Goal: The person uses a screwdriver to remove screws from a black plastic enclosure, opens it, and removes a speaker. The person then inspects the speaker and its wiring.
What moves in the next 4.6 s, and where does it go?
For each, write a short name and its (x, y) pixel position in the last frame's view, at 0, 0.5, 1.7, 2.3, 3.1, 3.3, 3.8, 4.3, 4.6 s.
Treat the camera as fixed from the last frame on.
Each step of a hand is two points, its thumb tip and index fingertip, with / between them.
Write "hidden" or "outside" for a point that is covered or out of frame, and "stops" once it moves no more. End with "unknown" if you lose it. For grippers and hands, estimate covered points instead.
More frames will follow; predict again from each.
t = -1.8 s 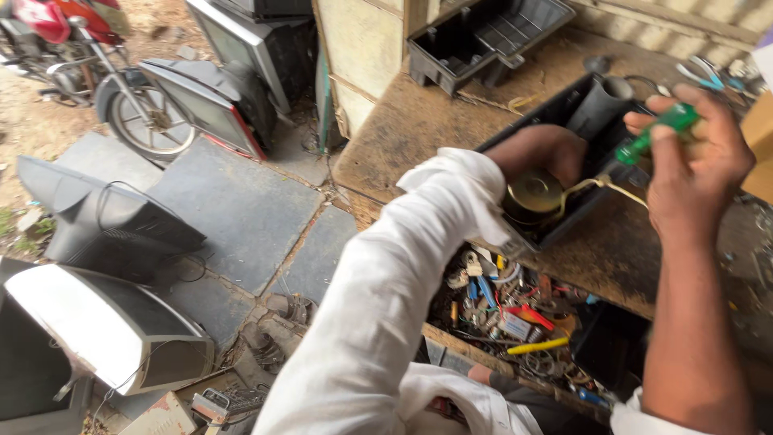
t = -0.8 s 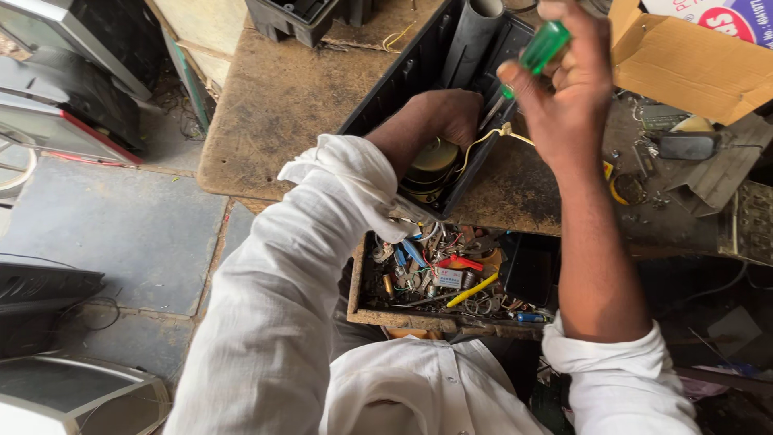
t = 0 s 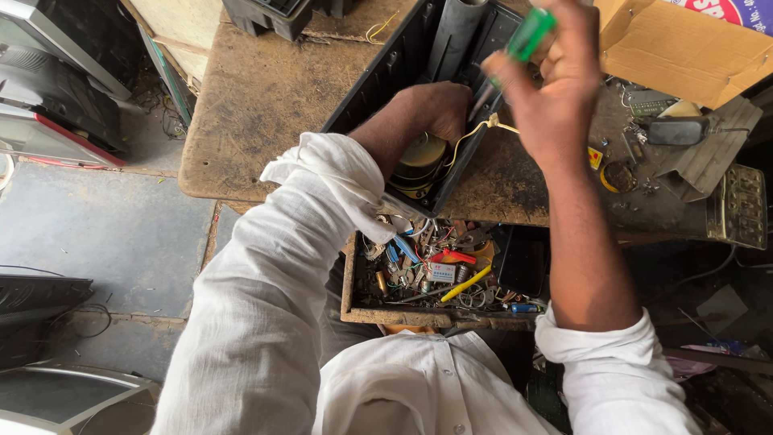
green-handled screwdriver: (507, 66) (511, 58) (516, 74) (720, 86) outside (742, 170) (450, 109) (392, 89) (398, 91)
black plastic enclosure with mounted speaker: (429, 103) (429, 103) (429, 103) (429, 103) (429, 103) (429, 103) (421, 97) (421, 87) (419, 86)
left hand: (455, 151)/(461, 129) (448, 150)/(462, 125) (451, 148)/(459, 122) (454, 83)/(454, 69) (517, 239)/(521, 204) (458, 264)/(406, 228) (414, 222)/(334, 149) stops
right hand: (501, 56)/(538, 4) (517, 49)/outside (522, 58)/outside (737, 91)/outside outside outside (464, 119)/(512, 55) (393, 105)/(406, 44) (403, 108)/(419, 40)

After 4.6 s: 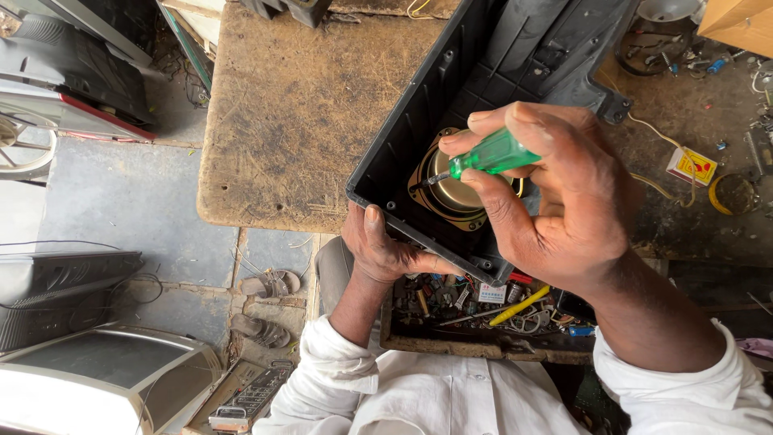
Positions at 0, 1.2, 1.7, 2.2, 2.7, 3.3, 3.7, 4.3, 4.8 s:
green-handled screwdriver: (471, 163) (465, 167) (473, 172) (433, 145) (437, 151) (443, 158) (443, 142) (429, 128) (439, 139)
black plastic enclosure with mounted speaker: (489, 121) (492, 125) (492, 126) (484, 133) (474, 147) (488, 128) (486, 117) (489, 123) (490, 136)
left hand: (472, 271)/(378, 213) (471, 274)/(375, 210) (469, 273)/(372, 211) (472, 267)/(371, 214) (462, 260)/(367, 204) (461, 259)/(367, 198) (460, 259)/(367, 195) (464, 263)/(370, 207) (468, 263)/(374, 213)
right hand: (472, 172)/(515, 106) (445, 178)/(480, 122) (449, 112)/(442, 152) (386, 152)/(408, 87) (462, 131)/(441, 164) (432, 81)/(425, 135) (433, 83)/(428, 125) (414, 122)/(410, 63) (394, 145)/(400, 83)

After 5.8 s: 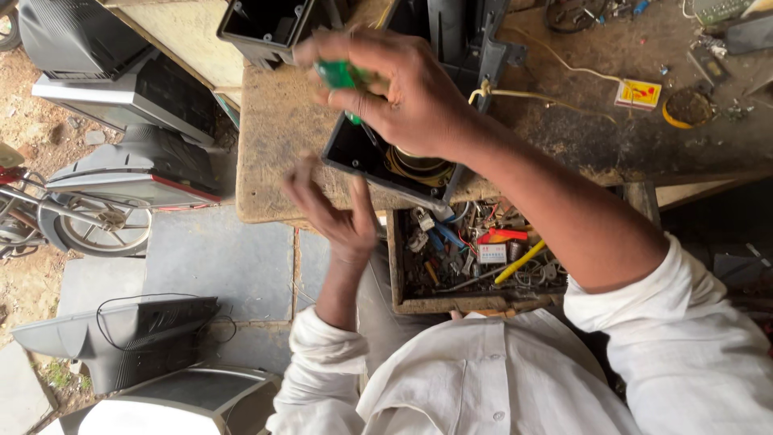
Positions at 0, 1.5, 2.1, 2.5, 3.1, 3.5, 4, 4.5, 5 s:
green-handled screwdriver: (347, 94) (379, 96) (406, 120) (431, 135) (444, 154) (451, 165) (629, 164) (639, 182) (646, 186)
left hand: (365, 181)/(317, 151) (373, 136)/(381, 126) (395, 156)/(401, 146) (397, 143)/(404, 135) (400, 130)/(408, 80) (398, 126)/(408, 79) (401, 126)/(399, 92) (397, 123)/(398, 90) (401, 122)/(396, 97)
right hand: (328, 94)/(306, 53) (369, 116)/(349, 65) (401, 137)/(395, 92) (420, 140)/(424, 96) (442, 161)/(458, 127) (455, 172)/(476, 142) (666, 174)/(765, 161) (681, 185)/(772, 178) (693, 187)/(757, 169)

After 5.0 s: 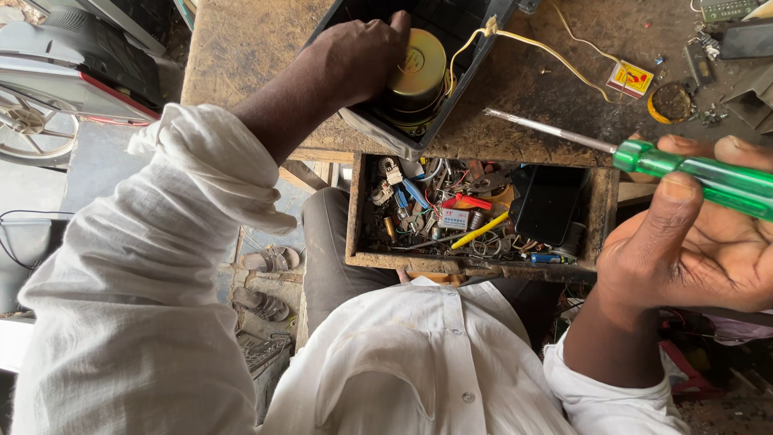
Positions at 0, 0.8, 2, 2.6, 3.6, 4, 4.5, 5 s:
green-handled screwdriver: (636, 157) (637, 164) outside (763, 160) (502, 81) (506, 108) (474, 86) (464, 65)
black plastic enclosure with mounted speaker: (417, 36) (417, 36) (417, 36) (417, 36) (436, 53) stops
left hand: (387, 55)/(387, 25) (389, 63)/(389, 23) (510, 156)/(565, 99) (399, 178)/(311, 107) (392, 182)/(307, 69) (394, 182)/(306, 67) (395, 180)/(307, 64) (401, 156)/(312, 70)
right hand: (683, 163)/(751, 153) (692, 176)/(699, 159) outside outside (523, 74)/(549, 32) (532, 104)/(535, 80) (503, 93)/(514, 33) (502, 55)/(486, 61)

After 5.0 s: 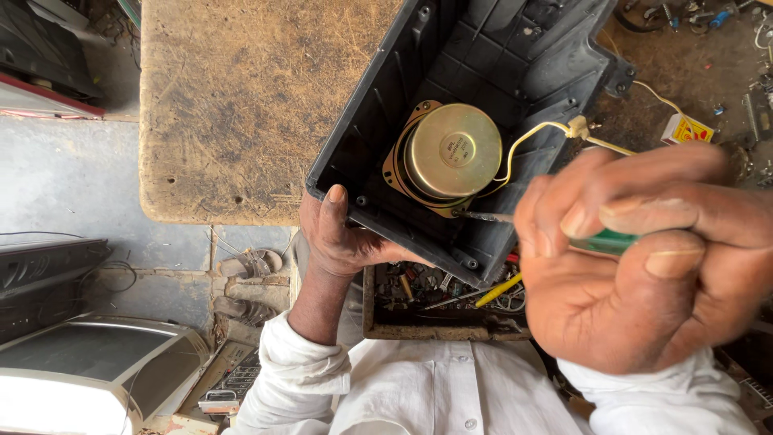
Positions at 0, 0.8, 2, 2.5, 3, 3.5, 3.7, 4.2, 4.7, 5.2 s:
green-handled screwdriver: (586, 238) (589, 243) (568, 229) (580, 186) (531, 227) (559, 235) (550, 240) (614, 267) (616, 296) (601, 277)
black plastic enclosure with mounted speaker: (465, 111) (472, 100) (461, 104) (468, 117) (463, 112) (469, 120) (471, 116) (493, 136) stops
left hand: (436, 246)/(338, 186) (433, 250)/(335, 183) (428, 242)/(327, 174) (441, 255)/(334, 192) (444, 260)/(332, 192) (439, 257)/(332, 194) (427, 262)/(331, 192) (442, 218)/(451, 189) (458, 178)/(482, 156) (477, 170)/(511, 148)
right hand: (667, 264)/(616, 234) (720, 157)/(643, 173) (567, 254)/(584, 207) (539, 178)/(542, 167) (541, 228)/(550, 203) (602, 213)/(647, 161) (576, 231)/(618, 178) (613, 238)/(685, 183) (601, 252)/(660, 258) (577, 248)/(669, 234)

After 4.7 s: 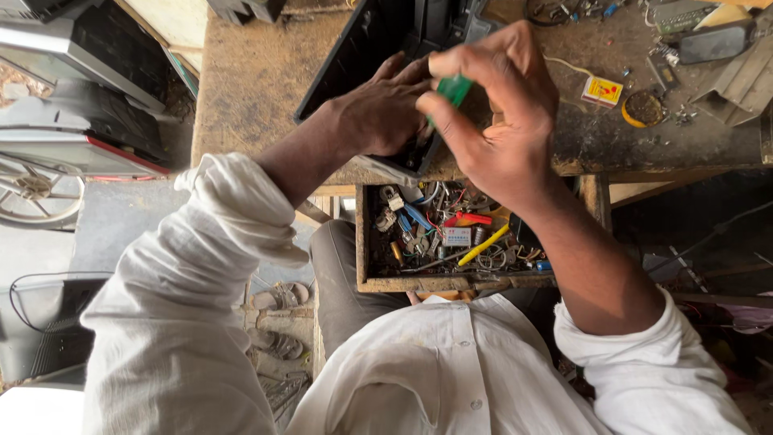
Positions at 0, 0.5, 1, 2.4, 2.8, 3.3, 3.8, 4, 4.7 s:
green-handled screwdriver: (444, 103) (443, 102) (440, 103) (553, 108) outside outside (683, 154) (701, 149) (637, 104)
black plastic enclosure with mounted speaker: (405, 66) (405, 66) (405, 66) (405, 66) (405, 66) (405, 66) (401, 56) (402, 61) (372, 79)
left hand: (414, 134)/(431, 118) (431, 130)/(454, 111) (417, 136)/(444, 123) (419, 139)/(434, 140) (476, 169)/(498, 162) (493, 169)/(495, 136) (407, 177)/(396, 151) (377, 172)/(359, 147) (324, 182)/(295, 157)
right hand: (437, 84)/(435, 52) (434, 95)/(449, 49) (441, 91)/(452, 37) (586, 114)/(669, 69) outside outside (663, 158)/(764, 124) (682, 154)/outside (607, 100)/(635, 67)

